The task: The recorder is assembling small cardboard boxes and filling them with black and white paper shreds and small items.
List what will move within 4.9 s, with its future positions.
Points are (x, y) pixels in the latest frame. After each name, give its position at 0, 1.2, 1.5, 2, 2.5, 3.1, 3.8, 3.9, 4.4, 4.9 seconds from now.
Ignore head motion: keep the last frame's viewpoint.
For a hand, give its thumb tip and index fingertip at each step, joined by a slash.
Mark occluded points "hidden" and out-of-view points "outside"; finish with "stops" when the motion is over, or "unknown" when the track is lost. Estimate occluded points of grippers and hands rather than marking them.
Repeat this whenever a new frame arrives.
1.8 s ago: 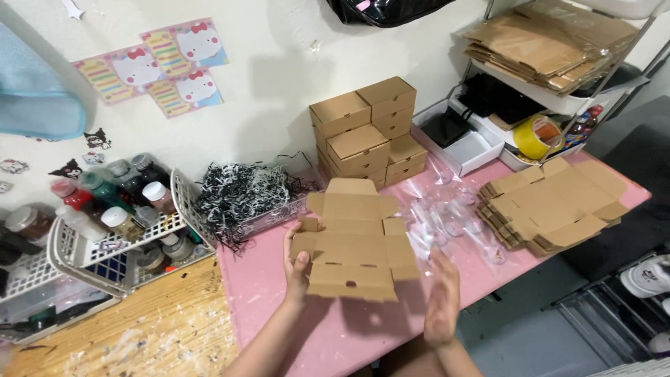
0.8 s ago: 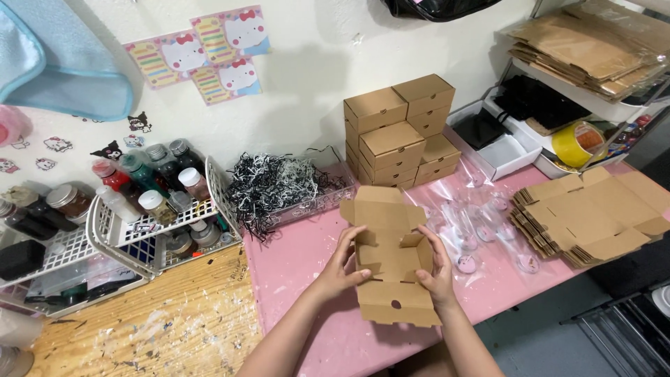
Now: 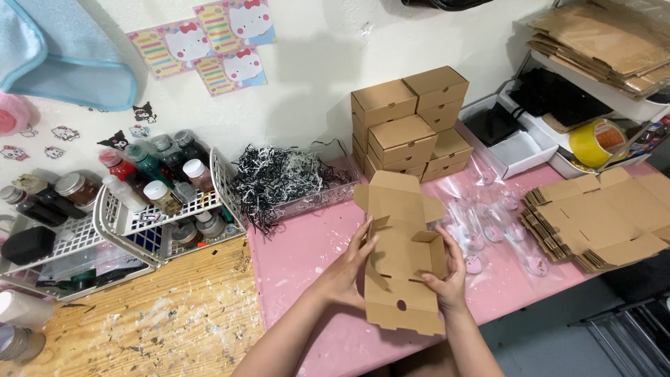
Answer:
brown cardboard mailer box: (402, 260) (399, 250) (400, 256) (402, 259) (401, 253) (355, 251) (391, 267) (393, 268) stops
left hand: (376, 320)/(375, 238) (377, 264)/(368, 236) (379, 266)/(371, 239) (381, 269)/(373, 241) (395, 289)/(375, 235) (352, 287)/(321, 240) (385, 298)/(357, 266) (387, 296)/(358, 266) (305, 210)/(307, 195) (305, 202)/(298, 171)
right hand: (422, 274)/(438, 227) (407, 265)/(426, 236) (405, 263)/(412, 248) (408, 265)/(412, 250) (408, 258)/(417, 239) (396, 253)/(396, 231) (434, 236)/(431, 224) (430, 236)/(428, 223) (347, 213)/(345, 187) (314, 187)/(311, 177)

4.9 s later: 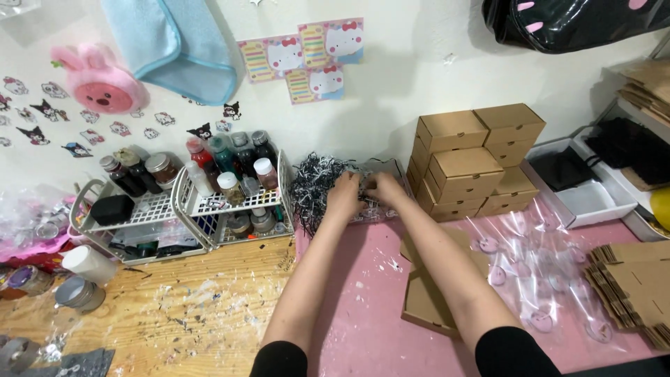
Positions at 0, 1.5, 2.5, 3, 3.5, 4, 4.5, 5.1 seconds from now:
clump of black and white paper shreds: (368, 188) (391, 160) (389, 173) (431, 125) (506, 226) (454, 286) (444, 296) (444, 295)
left hand: (361, 206)/(359, 175) (345, 177)/(344, 175) (364, 185)/(363, 185) (354, 186)/(347, 178) (363, 191)/(377, 176) (445, 275)/(450, 272) (437, 293)/(442, 277) (428, 291)/(433, 287)
right hand: (367, 194)/(366, 183) (404, 147)/(403, 143) (401, 163)/(401, 154) (454, 121)/(445, 112) (530, 221)/(514, 211) (477, 285)/(476, 276) (458, 303)/(454, 282) (460, 298)/(457, 286)

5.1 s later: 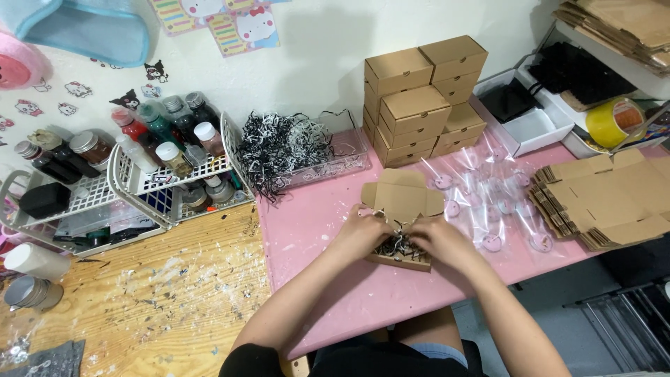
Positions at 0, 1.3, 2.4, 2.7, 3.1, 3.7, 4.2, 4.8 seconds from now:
pink round item in clear bag: (492, 243) (492, 243) (499, 239) (497, 243) (501, 252) (436, 255) (418, 230) (411, 241)
left hand: (384, 241)/(388, 237) (391, 245)/(385, 229) (391, 245)/(389, 230) (388, 241)/(388, 231) (392, 230)/(392, 223) (418, 245)/(405, 196) (388, 226)/(388, 227) (378, 241)/(370, 240)
right hand: (414, 242)/(411, 232) (415, 240)/(413, 232) (483, 227)/(489, 220) (481, 239)/(494, 229) (481, 250)/(497, 243) (437, 253)/(436, 229) (438, 228)/(437, 212) (425, 233)/(424, 220)

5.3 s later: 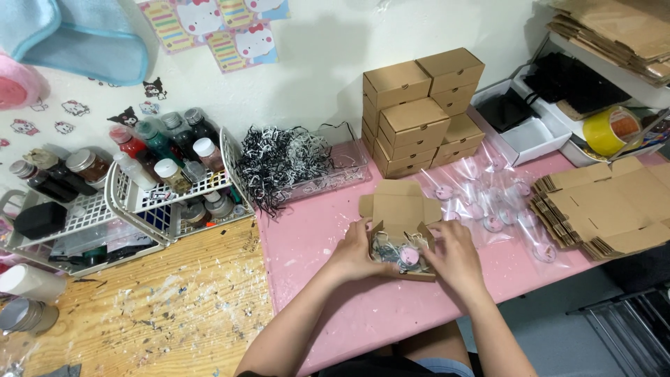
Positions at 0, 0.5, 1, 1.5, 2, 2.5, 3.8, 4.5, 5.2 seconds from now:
brown cardboard mailer box: (402, 245) (408, 243) (414, 238) (414, 233) (412, 237) (408, 237) (408, 221) (459, 124) (462, 123)
clump of black and white paper shreds: (392, 257) (395, 257) (397, 244) (395, 233) (393, 236) hidden hidden hidden hidden
pink round item in clear bag: (409, 256) (413, 258) (418, 246) (415, 238) (414, 239) hidden hidden hidden hidden
left hand: (396, 272)/(368, 218) (389, 284)/(381, 222) (395, 266)/(363, 203) (399, 251)/(383, 206) (395, 250)/(379, 213) (391, 250)/(382, 205) (394, 240)/(385, 214) (402, 146)/(374, 134) (414, 147)/(380, 129)
right hand: (420, 245)/(433, 227) (439, 243)/(432, 239) (445, 231)/(445, 219) (444, 235)/(448, 216) (444, 235)/(439, 221) (432, 243)/(429, 225) (435, 232)/(436, 220) (486, 121)/(492, 117) (496, 125)/(502, 115)

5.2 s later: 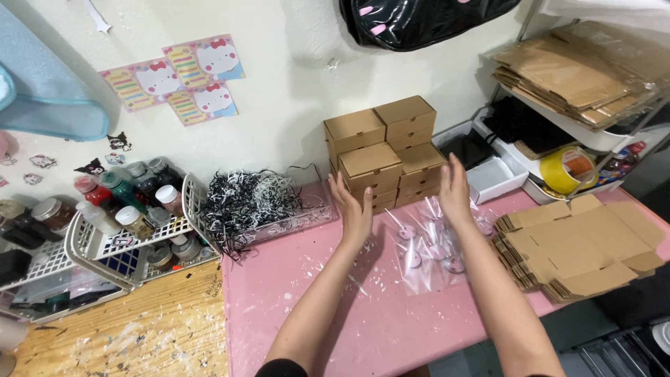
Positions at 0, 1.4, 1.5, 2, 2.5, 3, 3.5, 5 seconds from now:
brown cardboard mailer box: (579, 243) (608, 225) (633, 203) (462, 227) (329, 269) (344, 274) (348, 273) (359, 281)
left hand: (369, 187)/(337, 171) (536, 290)/(530, 264) (540, 288)/(529, 260) (414, 261)/(399, 190) (281, 273)/(293, 238) (306, 303)/(309, 239) (303, 363)/(304, 248) (338, 295)/(330, 263)
right hand: (449, 164)/(455, 154) (607, 224)/(614, 216) (638, 218)/(643, 209) (489, 298)/(473, 295) (400, 329)/(417, 256) (368, 301)/(393, 248) (374, 309)/(392, 245) (368, 294)/(384, 267)

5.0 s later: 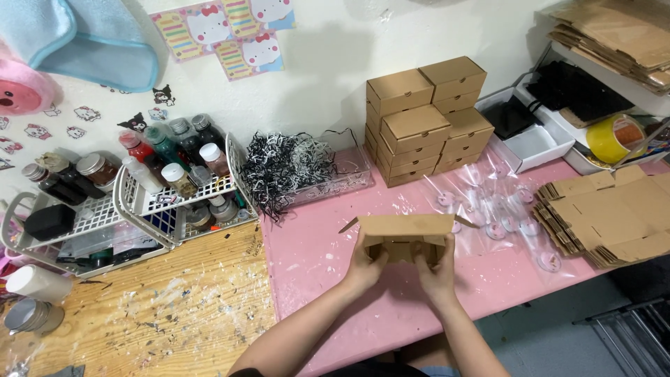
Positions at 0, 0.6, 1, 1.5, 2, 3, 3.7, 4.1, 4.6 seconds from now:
brown cardboard mailer box: (405, 241) (400, 228) (380, 217) (390, 233) (405, 255) (402, 261) stops
clump of black and white paper shreds: hidden hidden hidden hidden hidden (317, 155) (327, 151) (337, 143) (347, 117)
left hand: (386, 253)/(377, 223) (389, 241)/(379, 223) (358, 219)/(361, 221) (369, 238)/(366, 236) (363, 231)/(358, 220) (299, 172)/(304, 169) (315, 165)/(314, 166) (347, 167)/(327, 126) (305, 166)/(306, 163)
right hand: (417, 252)/(434, 227) (418, 248)/(430, 217) (423, 244)/(423, 221) (435, 244)/(432, 227) (418, 250)/(427, 233) (332, 150)/(328, 144) (341, 138)/(337, 135) (342, 132)/(336, 127) (370, 103)/(359, 99)

